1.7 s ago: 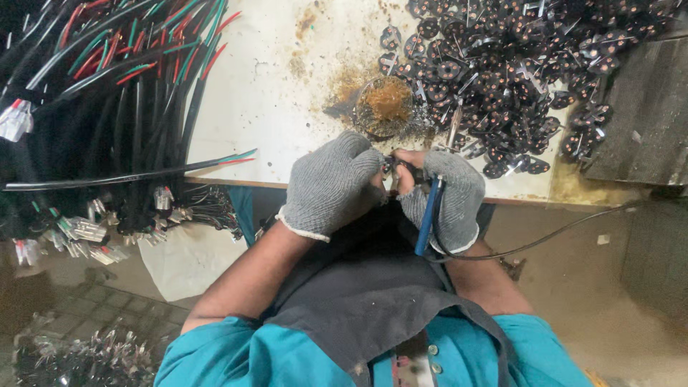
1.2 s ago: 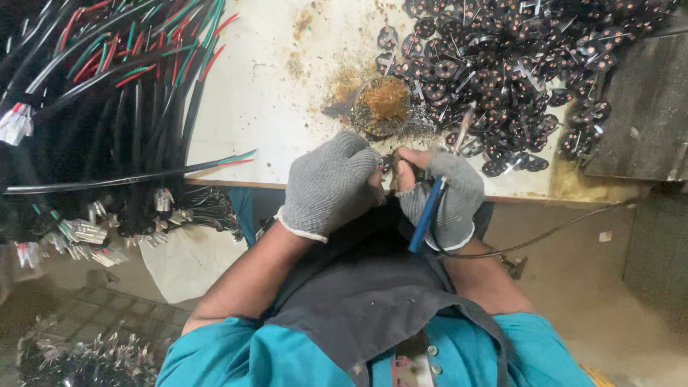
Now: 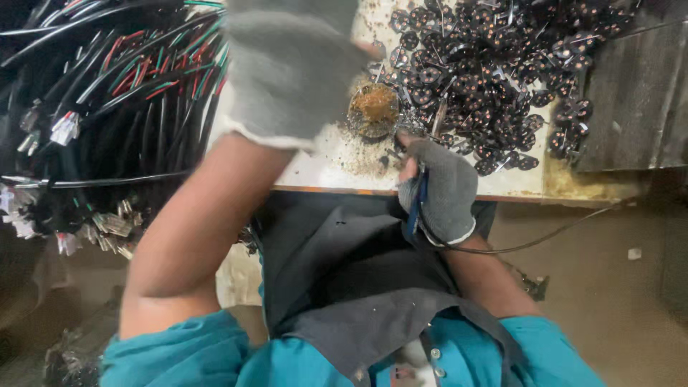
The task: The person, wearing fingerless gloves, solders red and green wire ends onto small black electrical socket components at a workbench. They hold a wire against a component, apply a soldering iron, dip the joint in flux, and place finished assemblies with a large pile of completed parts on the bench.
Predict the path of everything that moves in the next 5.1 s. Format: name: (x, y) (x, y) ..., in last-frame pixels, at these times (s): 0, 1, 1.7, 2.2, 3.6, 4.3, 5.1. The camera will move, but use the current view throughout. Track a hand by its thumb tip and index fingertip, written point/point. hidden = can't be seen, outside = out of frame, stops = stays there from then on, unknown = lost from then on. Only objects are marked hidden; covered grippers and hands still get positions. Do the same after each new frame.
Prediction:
blue-handled soldering iron: (426, 167) (424, 181) (443, 184) (435, 188) (451, 181) (442, 187) (430, 186)
black cable with red and green wires: (107, 182) (63, 281) (344, 208) (343, 214) (337, 197) (336, 199) (312, 145)
left hand: (391, 28)/outside (185, 249)/(184, 233) (375, 207)/(373, 205) (381, 219)/(385, 177) (377, 196)/(373, 193) (379, 203)/(371, 194) (354, 138)/(340, 137)
right hand: (409, 158)/(413, 140) (382, 177)/(399, 166) (384, 199)/(392, 188) (388, 200)/(393, 198) (395, 192)/(407, 173) (389, 191)/(398, 191) (394, 173)/(409, 171)

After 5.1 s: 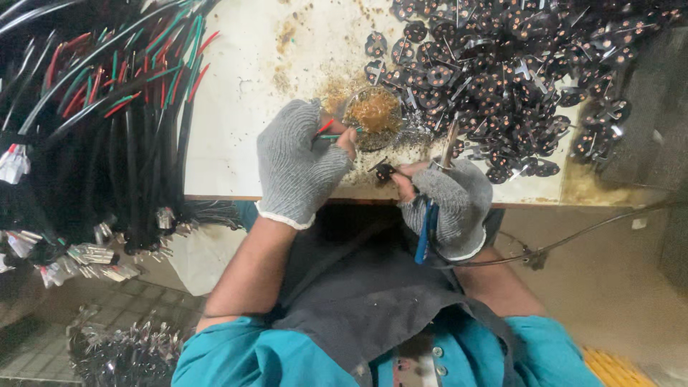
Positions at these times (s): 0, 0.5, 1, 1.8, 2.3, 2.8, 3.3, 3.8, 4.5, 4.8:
blue-handled soldering iron: (436, 191) (421, 190) (436, 216) (419, 235) (420, 234) (420, 236) (419, 232) (430, 198) (457, 189) (427, 184)
black cable with red and green wires: (301, 161) (305, 187) (325, 199) stops
left hand: (351, 136)/(335, 136) (356, 158)/(345, 163) (362, 198)/(368, 187) (371, 193)/(366, 186) (373, 193)/(364, 185) (374, 195)/(367, 185) (376, 195)/(368, 185) (372, 189)/(366, 182) (377, 190)/(370, 181) (378, 188)/(364, 182)
right hand: (397, 174)/(413, 176) (381, 184)/(395, 175) (412, 235)/(420, 195) (408, 230)/(404, 214) (407, 233)/(404, 214) (412, 239)/(413, 232) (406, 235)/(412, 227) (403, 192)/(406, 184) (409, 182)/(407, 175) (366, 194)/(383, 183)

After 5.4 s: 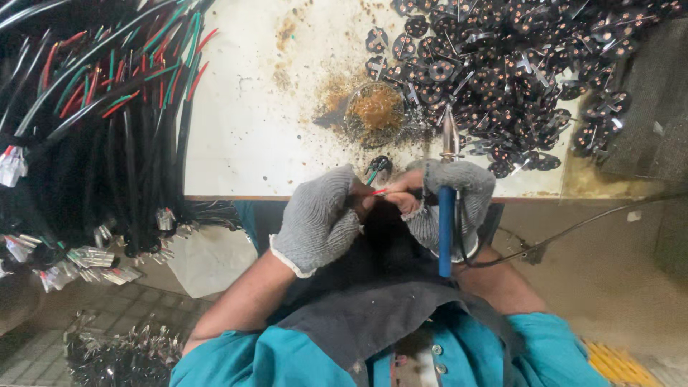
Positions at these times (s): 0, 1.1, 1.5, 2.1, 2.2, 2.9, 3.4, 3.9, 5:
blue-handled soldering iron: (447, 188) (445, 190) (460, 185) (465, 186) (463, 186) (460, 208) (424, 190) (421, 190) (428, 231)
black cable with red and green wires: (328, 211) (331, 217) (332, 218) (306, 150) (305, 151) (332, 223) (323, 200) stops
small round black socket: (381, 164) (380, 162) (368, 160) (333, 79) (332, 80) (397, 191) (378, 178) stops
left hand: (367, 203)/(362, 198) (382, 210)/(371, 209) (387, 207)/(376, 205) (349, 132)/(337, 130) (348, 131)/(337, 129) (387, 233)/(371, 229) (367, 190)/(358, 184) (365, 187)/(361, 183) (372, 186)/(364, 179)
right hand: (383, 191)/(391, 193) (389, 217)/(394, 191) (397, 204)/(407, 196) (409, 179)/(413, 178) (409, 180)/(414, 178) (391, 200)/(405, 174) (382, 186)/(390, 175) (386, 189)/(389, 171) (405, 222)/(399, 211)

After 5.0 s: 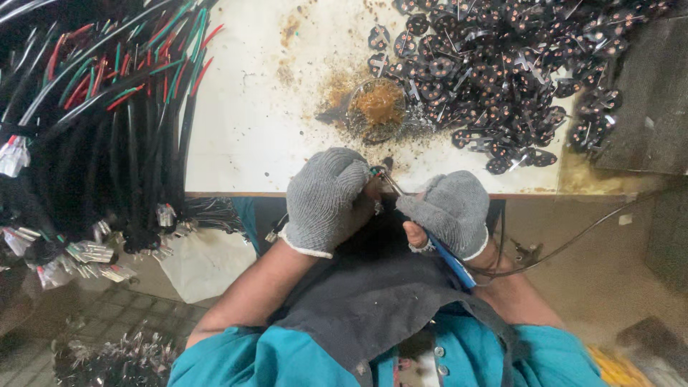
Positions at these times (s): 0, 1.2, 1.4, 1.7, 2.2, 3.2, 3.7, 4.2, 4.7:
blue-handled soldering iron: (427, 229) (431, 225) (428, 230) (428, 229) (441, 223) (492, 170) (494, 169) (486, 151) (471, 177)
small round black socket: (461, 139) (461, 139) (461, 139) (461, 139) (461, 139) (458, 140) (457, 135) (448, 133) (420, 167)
right hand: (405, 220)/(399, 209) (409, 221)/(407, 207) (409, 223)/(404, 210) (408, 221)/(402, 210) (415, 216)/(416, 203) (459, 143)/(471, 140) (467, 152)/(470, 145) (451, 137)/(466, 130) (429, 171)/(433, 165)

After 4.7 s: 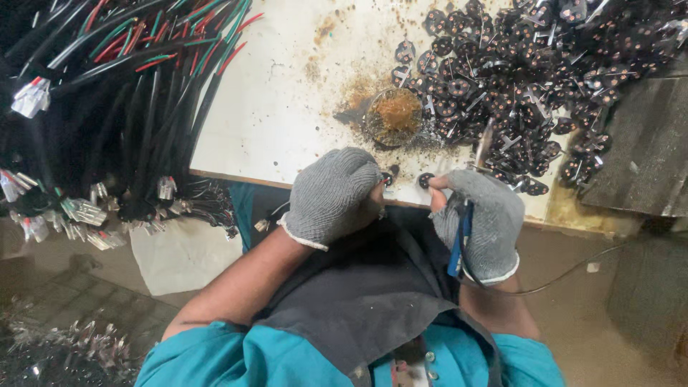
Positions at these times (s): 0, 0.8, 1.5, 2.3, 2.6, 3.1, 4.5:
blue-handled soldering iron: (471, 198) (427, 194) (451, 197) (423, 199) (425, 193) (430, 191) (441, 221)
black cable with red and green wires: hidden (115, 65) (115, 65) (115, 65) (115, 65) (62, 73) (337, 230)
small round black socket: (427, 181) (414, 167) (409, 166) (402, 168) (399, 169) (394, 174) (395, 173)
left hand: (379, 185)/(372, 181) (372, 185)/(370, 183) (375, 190)/(367, 184) (505, 181)/(546, 122) (287, 154)/(283, 139) (127, 96)/(115, 89) (364, 237)/(365, 222)
right hand: (432, 187)/(437, 181) (409, 181)/(406, 173) (405, 185)/(416, 172) (406, 188)/(406, 176) (407, 184)/(407, 183) (393, 186)/(406, 177) (393, 215)/(404, 207)

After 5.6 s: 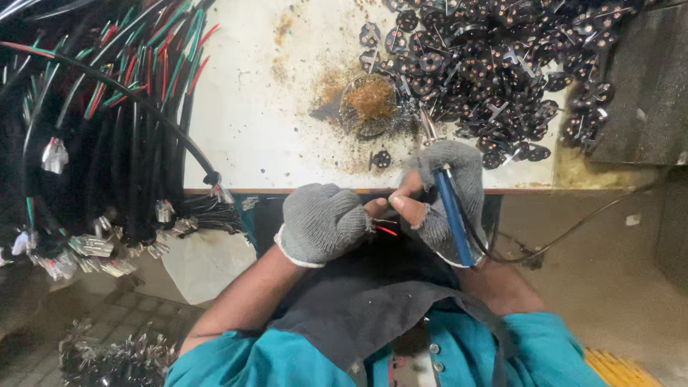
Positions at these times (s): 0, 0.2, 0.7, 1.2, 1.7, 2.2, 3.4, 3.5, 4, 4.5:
blue-handled soldering iron: (444, 183) (465, 177) (448, 186) (450, 181) (431, 178) (436, 182) (418, 234) (418, 232) (424, 228) (420, 235)
black cable with red and green wires: (323, 218) (325, 213) (331, 209) (301, 169) (303, 147) (318, 192) (327, 187) stops
left hand: (380, 212)/(377, 210) (371, 200)/(367, 198) (381, 199)/(371, 197) (349, 151)/(335, 149) (349, 125)/(331, 125) (366, 178)/(354, 175) (368, 190)/(362, 174) (370, 190)/(362, 173) (368, 186)/(363, 169) (372, 188)/(366, 168)
right hand: (397, 198)/(411, 184) (397, 197)/(406, 179) (391, 190)/(395, 190) (403, 167)/(412, 165) (400, 168)/(406, 167) (391, 193)/(408, 176) (403, 223)/(397, 207) (407, 225)/(398, 210) (404, 223)/(400, 207) (405, 232)/(401, 220)

